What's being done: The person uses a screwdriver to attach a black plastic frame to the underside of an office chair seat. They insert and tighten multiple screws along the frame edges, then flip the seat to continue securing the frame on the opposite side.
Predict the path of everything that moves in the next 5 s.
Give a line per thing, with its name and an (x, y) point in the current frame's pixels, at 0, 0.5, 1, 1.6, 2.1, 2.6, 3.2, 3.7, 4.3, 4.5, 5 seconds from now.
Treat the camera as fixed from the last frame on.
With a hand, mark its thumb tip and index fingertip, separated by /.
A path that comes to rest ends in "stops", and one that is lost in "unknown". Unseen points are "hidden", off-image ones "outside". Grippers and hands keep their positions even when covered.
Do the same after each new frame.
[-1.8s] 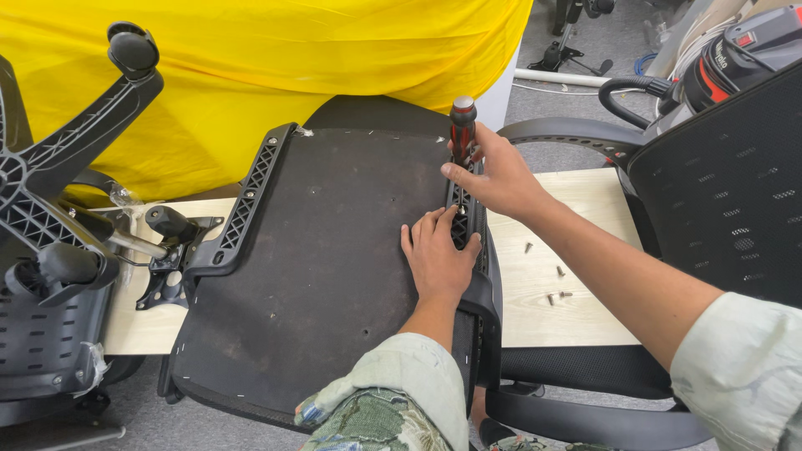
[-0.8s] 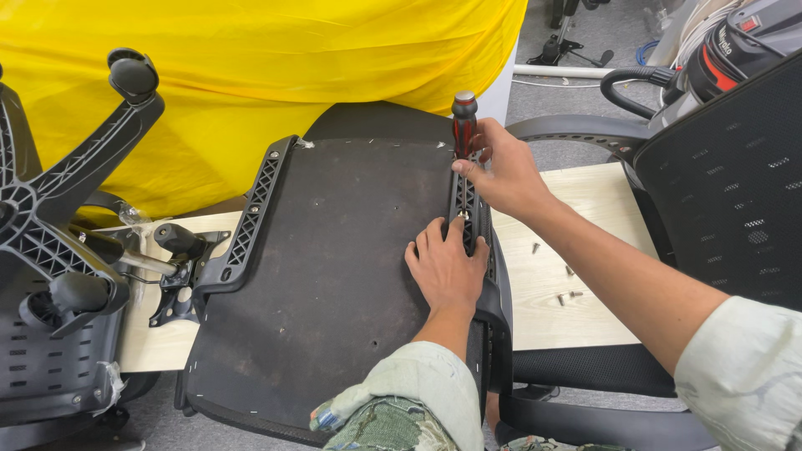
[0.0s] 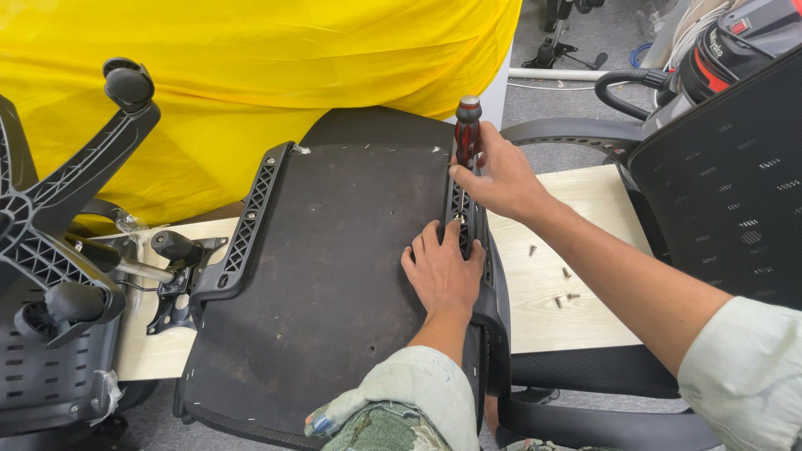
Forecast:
red and black screwdriver: (465, 149) (470, 151) (468, 157) (462, 155) (466, 154) (455, 158) (454, 160) (450, 155) (456, 161) (466, 163) (470, 173)
left hand: (476, 244)/(453, 221) (478, 246)/(454, 223) (478, 246)/(454, 222) (477, 245)/(453, 221) (475, 243)/(452, 224) (462, 227)/(452, 221) (462, 221)/(444, 226) (464, 221)/(445, 224) stops
right hand: (454, 172)/(466, 147) (465, 171)/(465, 142) (452, 178)/(467, 146) (443, 175)/(454, 151) (453, 174)/(464, 152) (447, 184)/(463, 144) (439, 182)/(453, 150) (441, 178)/(448, 152) (446, 182)/(458, 155) (456, 183)/(466, 160) (462, 194)/(467, 167)

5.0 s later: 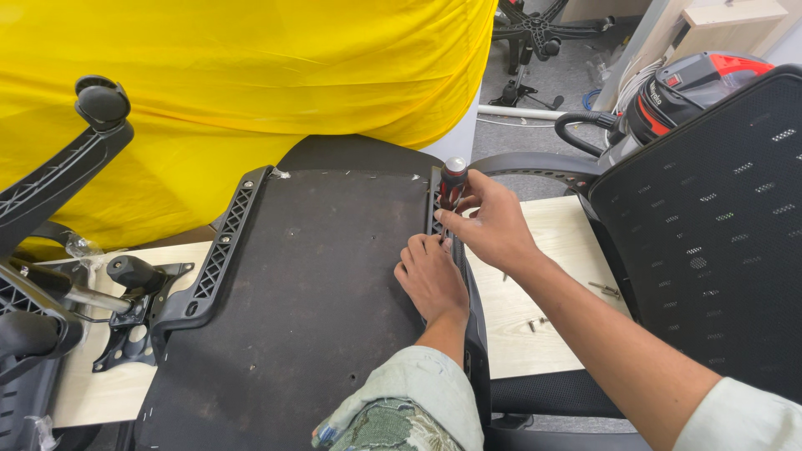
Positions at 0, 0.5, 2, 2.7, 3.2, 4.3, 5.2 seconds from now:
red and black screwdriver: (450, 197) (448, 204) (470, 204) (446, 206) (450, 222) (457, 218) (504, 216)
long metal screw: (441, 244) (443, 244) (443, 243) hidden hidden hidden (458, 240)
left hand: (448, 242)/(437, 242) (449, 245)/(436, 241) (448, 243)/(442, 237) (443, 249)/(441, 240) (443, 246)/(443, 244) (442, 251)/(440, 244) (461, 244)/(455, 238)
right hand: (442, 216)/(447, 191) (443, 223)/(445, 197) (455, 211)/(471, 195) (444, 220)/(444, 190) (439, 235)/(446, 211) (439, 233)/(454, 208) (482, 221)/(498, 217)

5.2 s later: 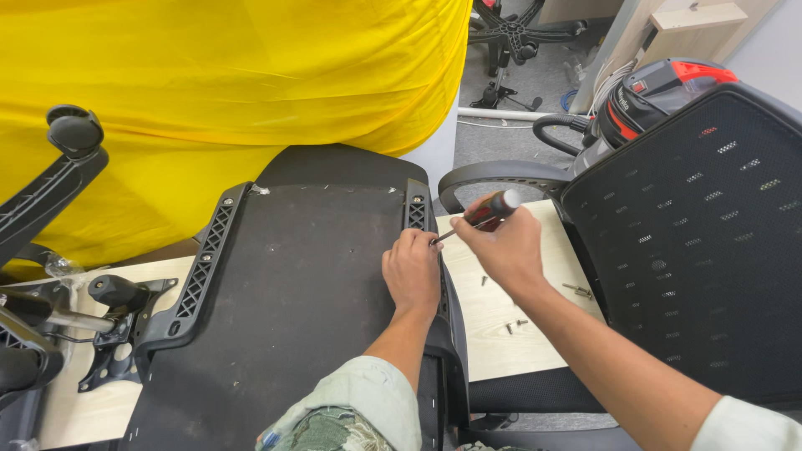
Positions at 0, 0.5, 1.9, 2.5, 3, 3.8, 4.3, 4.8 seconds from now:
red and black screwdriver: (477, 218) (544, 238) (556, 283) (561, 291) (507, 173) (438, 144) (428, 139) (415, 145)
long metal screw: (432, 243) (478, 249) (508, 268) (499, 293) stops
left hand: (439, 246)/(434, 240) (475, 257)/(469, 249) (424, 257)/(396, 233) (428, 272)/(378, 243) (425, 273)/(387, 252) stops
right hand: (456, 223)/(472, 219) (524, 232)/(537, 235) (560, 269)/(556, 276) (559, 282)/(573, 289) (504, 168)/(539, 150) (430, 146)/(451, 101) (406, 144)/(434, 100) (409, 153)/(411, 111)

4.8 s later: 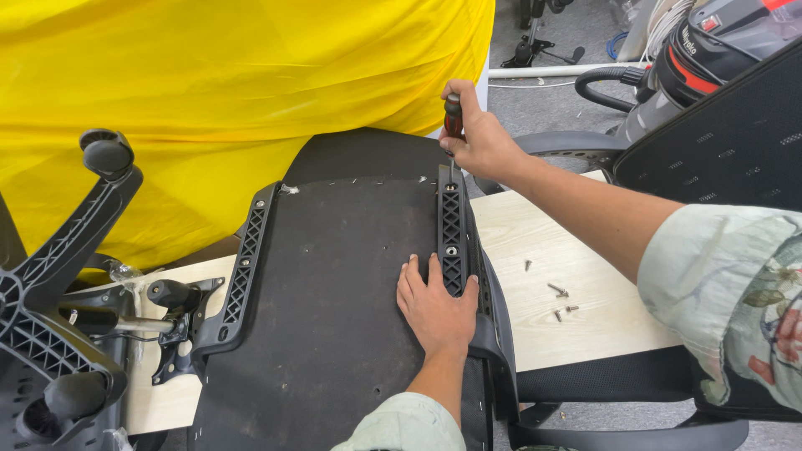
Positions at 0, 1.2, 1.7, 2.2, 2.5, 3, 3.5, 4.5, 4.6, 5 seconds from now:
red and black screwdriver: (452, 134) (459, 134) (457, 136) (456, 139) (455, 145) (447, 139) (449, 150) (479, 249) (469, 257) (456, 261)
black chair seat with armrests: (346, 313) (346, 313) (346, 313) (346, 313) (346, 313) (346, 313) (346, 313) (355, 313) (355, 316) (368, 314)
left hand: (473, 280)/(431, 257) (477, 281)/(434, 257) (477, 281)/(435, 258) (477, 281)/(437, 257) (477, 281)/(436, 258) (478, 281)/(436, 258) (466, 278)/(438, 260) (272, 373)/(210, 371) (272, 371)/(211, 369) (273, 378)/(210, 404)
right hand: (445, 143)/(445, 97) (459, 136)/(468, 126) (462, 144)/(468, 134) (469, 147)/(476, 127) (460, 153)/(475, 134) (462, 151)/(459, 135) (448, 153)/(458, 137) (480, 266)/(486, 266) (469, 271)/(477, 267) (465, 281)/(467, 260)

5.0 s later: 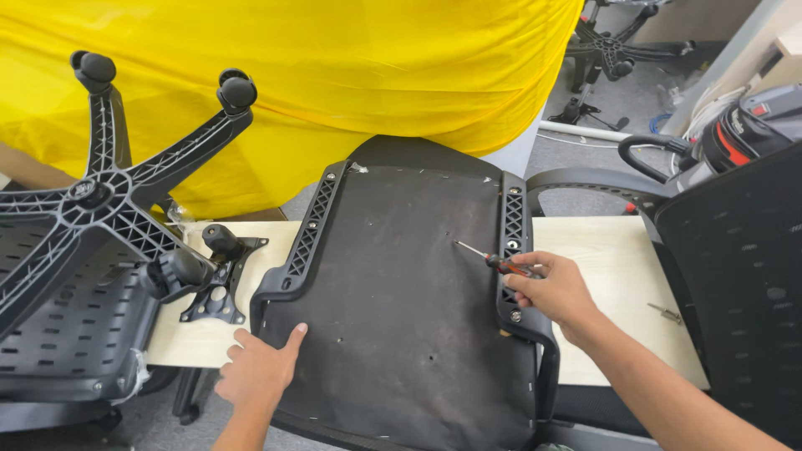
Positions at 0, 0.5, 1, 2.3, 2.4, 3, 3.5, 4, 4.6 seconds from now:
red and black screwdriver: (501, 263) (457, 287) (419, 271) (325, 202) (324, 201) (314, 190) (316, 194) (332, 196) (312, 199)
black chair seat with armrests: (403, 293) (420, 284) (432, 294) (443, 296) stops
left hand: (303, 326)/(238, 336) (314, 307)/(266, 271) (317, 303)/(292, 286) (313, 320)/(287, 309) (312, 321)/(286, 310) (312, 320)/(287, 310) (312, 321)/(288, 312) stops
right hand: (506, 281)/(509, 266) (459, 303)/(478, 288) (421, 270)/(435, 271) (322, 186)/(335, 190) (321, 186)/(335, 189) (298, 191)/(327, 179) (304, 184)/(322, 172) (332, 198)/(343, 194) (317, 199)/(320, 188)

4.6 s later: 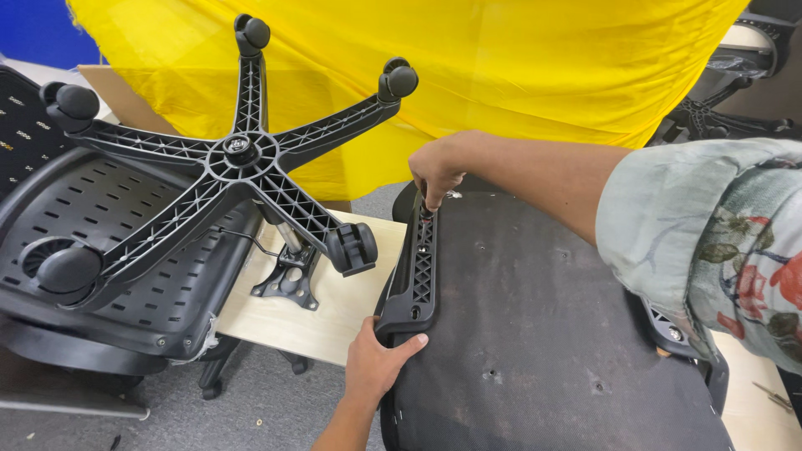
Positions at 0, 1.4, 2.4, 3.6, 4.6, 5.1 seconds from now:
red and black screwdriver: (427, 209) (417, 209) (421, 186) (416, 183) stops
left hand: (424, 338)/(387, 329) (427, 339)/(385, 328) (424, 224)/(421, 220) (421, 224)/(424, 222) (421, 227)/(421, 221) (424, 226)/(417, 221)
right hand: (437, 211)/(434, 199) (418, 214)/(421, 205) (403, 189)/(414, 151) (400, 176)/(406, 154) (399, 174)/(405, 168) (402, 171)/(404, 166)

